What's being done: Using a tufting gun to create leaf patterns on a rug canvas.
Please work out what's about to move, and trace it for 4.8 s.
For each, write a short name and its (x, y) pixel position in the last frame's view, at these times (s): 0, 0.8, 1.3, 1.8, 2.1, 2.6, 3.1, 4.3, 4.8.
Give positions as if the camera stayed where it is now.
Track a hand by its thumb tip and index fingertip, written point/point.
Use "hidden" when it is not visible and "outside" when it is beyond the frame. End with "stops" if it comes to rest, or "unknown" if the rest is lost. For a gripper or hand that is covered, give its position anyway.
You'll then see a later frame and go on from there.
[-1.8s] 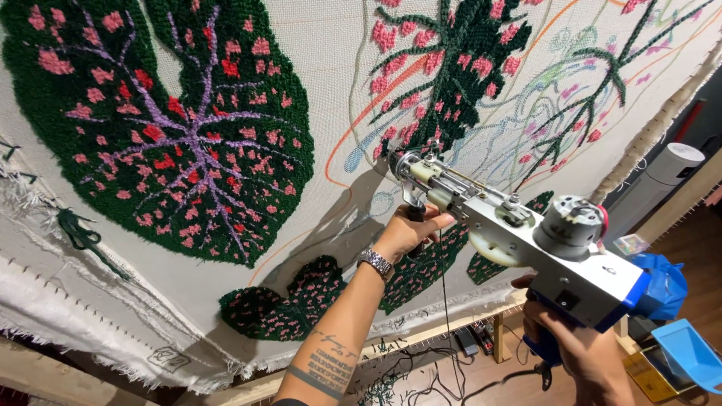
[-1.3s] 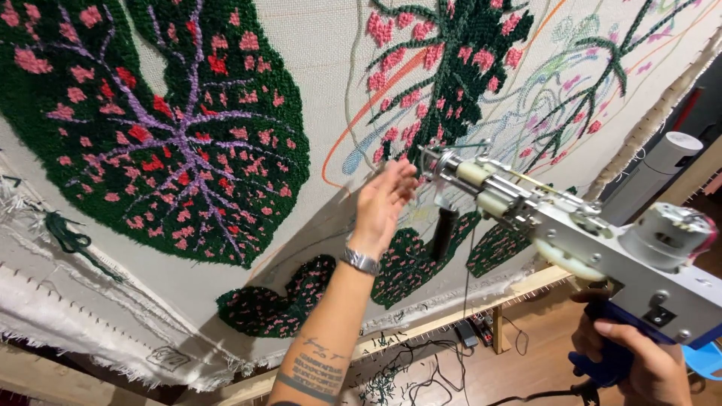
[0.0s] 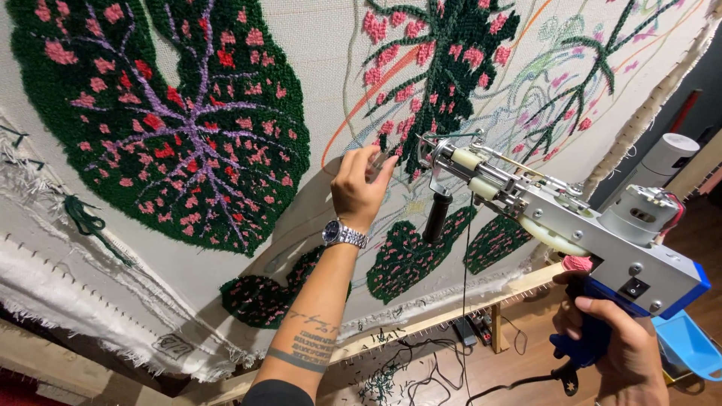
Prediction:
silver and blue tufting gun: (570, 228) (560, 231) (560, 226) (559, 228) (557, 227) (560, 228) (544, 221) (540, 213) (493, 201)
dark green yarn strand: (465, 276) (465, 276) (465, 276) (465, 276) (465, 276) (465, 276) (446, 273) (444, 270) (440, 265)
left hand: (392, 158)/(377, 149) (386, 153)/(380, 148) (392, 150)/(387, 140) (397, 235)/(388, 218) (372, 243)/(374, 241) (404, 264)/(386, 253) (451, 211)/(450, 207) (453, 203)/(449, 204) (434, 185)/(429, 188)
right hand: (584, 301)/(563, 285) (575, 301)/(558, 280) (575, 297)/(560, 278) (573, 294)/(557, 278) (570, 297)/(552, 278) (576, 297)/(564, 280) (559, 286)/(539, 270) (544, 275)/(530, 262) (506, 270)/(503, 258)

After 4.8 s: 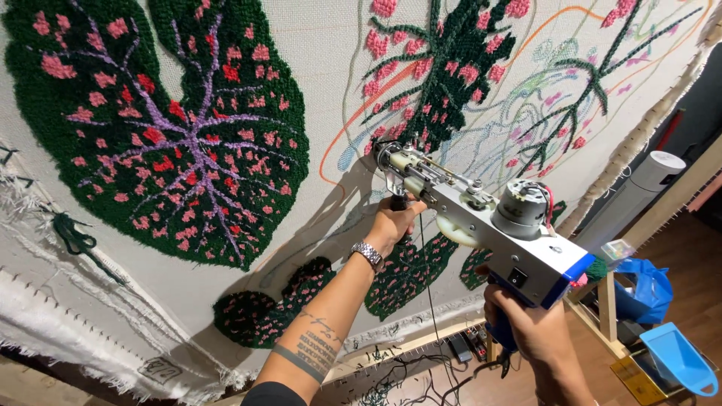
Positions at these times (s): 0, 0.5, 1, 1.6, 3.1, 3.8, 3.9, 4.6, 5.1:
silver and blue tufting gun: (483, 223) (489, 218) (519, 225) (550, 253) (500, 230) (492, 223) (496, 224) (547, 255) (541, 248)
dark green yarn strand: (429, 288) (448, 284) (470, 280) (471, 301) (448, 298) (466, 303) (470, 304) (491, 309) (488, 309)
left hand: (424, 205)/(420, 207) (428, 193)/(426, 193) (433, 215)/(440, 210) (443, 237)/(451, 227) (431, 217)/(433, 217) (424, 200)/(429, 200) (425, 202)/(422, 192) (461, 236)/(460, 240) (458, 234)/(455, 236)
right hand: (494, 295)/(491, 283) (500, 285)/(497, 279) (530, 298)/(523, 280) (560, 331)/(536, 307) (509, 301)/(501, 284) (496, 290)/(491, 285) (497, 291)/(492, 285) (568, 331)/(561, 326) (557, 324)/(552, 319)

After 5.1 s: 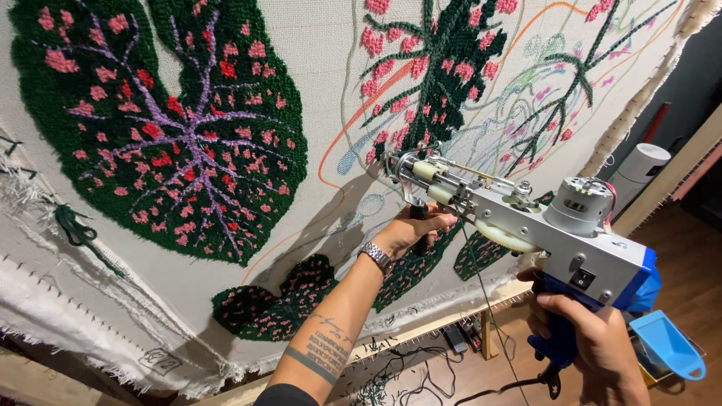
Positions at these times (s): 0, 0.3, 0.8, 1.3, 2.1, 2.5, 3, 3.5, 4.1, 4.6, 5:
silver and blue tufting gun: (530, 229) (527, 225) (493, 216) (494, 210) (510, 220) (542, 234) (531, 229) (529, 228) (486, 210) (489, 202) (501, 201)
dark green yarn strand: (483, 288) (480, 283) hidden hidden hidden (464, 285) (452, 286) (454, 285) (443, 268) hidden hidden
left hand: (452, 221)/(449, 223) (452, 214)/(447, 218) (430, 198)/(428, 201) (429, 187)/(425, 192) (433, 199)/(425, 198) (456, 212)/(457, 217) (451, 224)/(451, 225) (452, 226)/(455, 220) (429, 191)/(423, 200) (429, 179)/(423, 184) (431, 175)/(426, 180)
right hand: (547, 298)/(542, 294) (539, 287)/(537, 283) (501, 280)/(495, 270) (501, 269)/(498, 265) (518, 284)/(505, 267) (557, 304)/(543, 289) (548, 298)/(550, 300) (546, 294)/(554, 302) (495, 270)/(493, 268) (499, 256)/(493, 249) (508, 257)/(500, 249)

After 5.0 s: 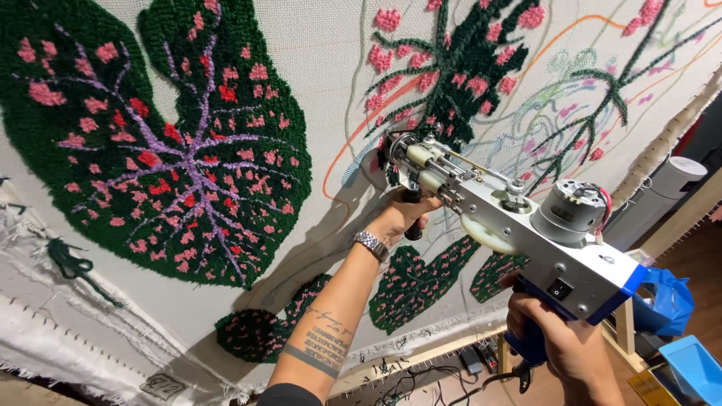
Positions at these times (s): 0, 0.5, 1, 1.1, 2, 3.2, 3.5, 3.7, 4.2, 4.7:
silver and blue tufting gun: (516, 233) (514, 229) (543, 243) (555, 251) (554, 264) (519, 240) (531, 237) (536, 233) (568, 250) (595, 267)
dark green yarn strand: hidden hidden (515, 321) (512, 322) (476, 330) hidden hidden hidden (442, 304) (451, 306)
left hand: (439, 199)/(434, 204) (443, 198)/(438, 204) (456, 218)/(462, 207) (460, 224)/(467, 213) (462, 251)/(461, 249) (441, 208)/(435, 211) (449, 203)/(445, 209) (448, 194)/(446, 199) (468, 222)/(468, 223) (473, 228)/(486, 239)
right hand: (523, 300)/(514, 289) (527, 307)/(515, 295) (555, 326)/(543, 308) (569, 335)/(555, 316) (571, 347)/(562, 338) (523, 316)/(519, 309) (535, 311)/(532, 315) (538, 306)/(526, 297) (585, 332)/(576, 327) (611, 353)/(582, 322)

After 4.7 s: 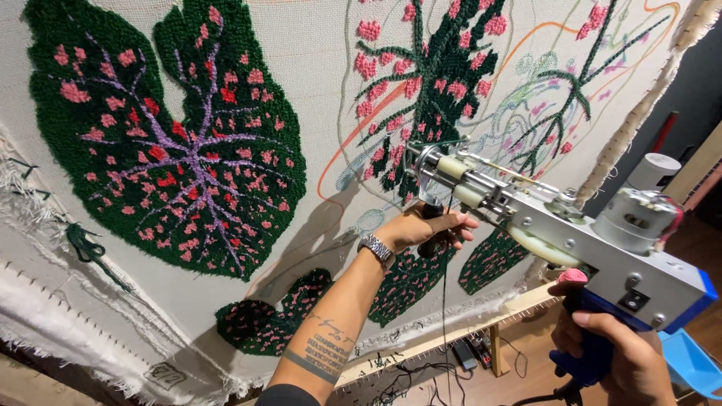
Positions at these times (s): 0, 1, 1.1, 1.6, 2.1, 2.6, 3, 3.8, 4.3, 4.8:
silver and blue tufting gun: (567, 242) (562, 248) (564, 244) (419, 241) (407, 272) (372, 295) (401, 292) (469, 278) (440, 275) (492, 284)
dark green yarn strand: (444, 288) (453, 360) (454, 307) (564, 362) outside (559, 377) (498, 322) (431, 358) (425, 345) (428, 352)
left hand: (460, 215)/(473, 226) (459, 236)/(453, 256) (450, 234)/(450, 244) (362, 251)/(357, 256) (370, 282)/(371, 276) (354, 271)/(360, 266) (377, 279)/(386, 262) (416, 282)/(411, 295) (398, 278)/(397, 283) (426, 284)/(422, 290)
right hand: (584, 316)/(560, 293) (447, 323)/(434, 297) (447, 339)/(447, 349) (667, 405)/outside (550, 229)/(534, 220) (569, 202)/(561, 222) (606, 301)/(610, 291) (641, 401)/(582, 342) (639, 363)/(581, 328) (550, 372)/(542, 353)

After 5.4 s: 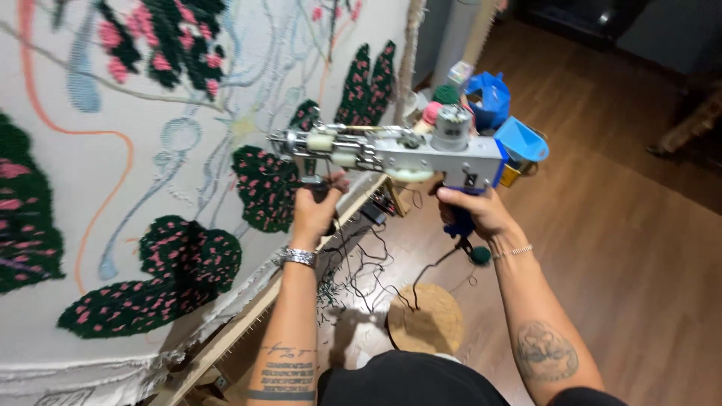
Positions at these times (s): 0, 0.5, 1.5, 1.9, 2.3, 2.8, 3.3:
silver and blue tufting gun: (420, 158) (424, 162) (393, 137) (360, 120) (344, 119) (335, 104) (308, 108)
dark green yarn strand: (342, 242) (351, 244) (314, 230) (280, 214) (268, 220) (271, 209) (266, 199)
left hand: (340, 186)/(343, 178) (345, 190)/(344, 195) (306, 153)/(301, 154) (261, 124)/(259, 122) (245, 126)/(246, 128) (249, 115)/(246, 116) (231, 105)/(227, 107)
right hand: (443, 194)/(445, 196) (450, 195)/(446, 191) (422, 187)/(421, 183) (385, 178)/(391, 175) (363, 176)/(371, 179) (354, 165)/(358, 159) (315, 171)/(324, 166)

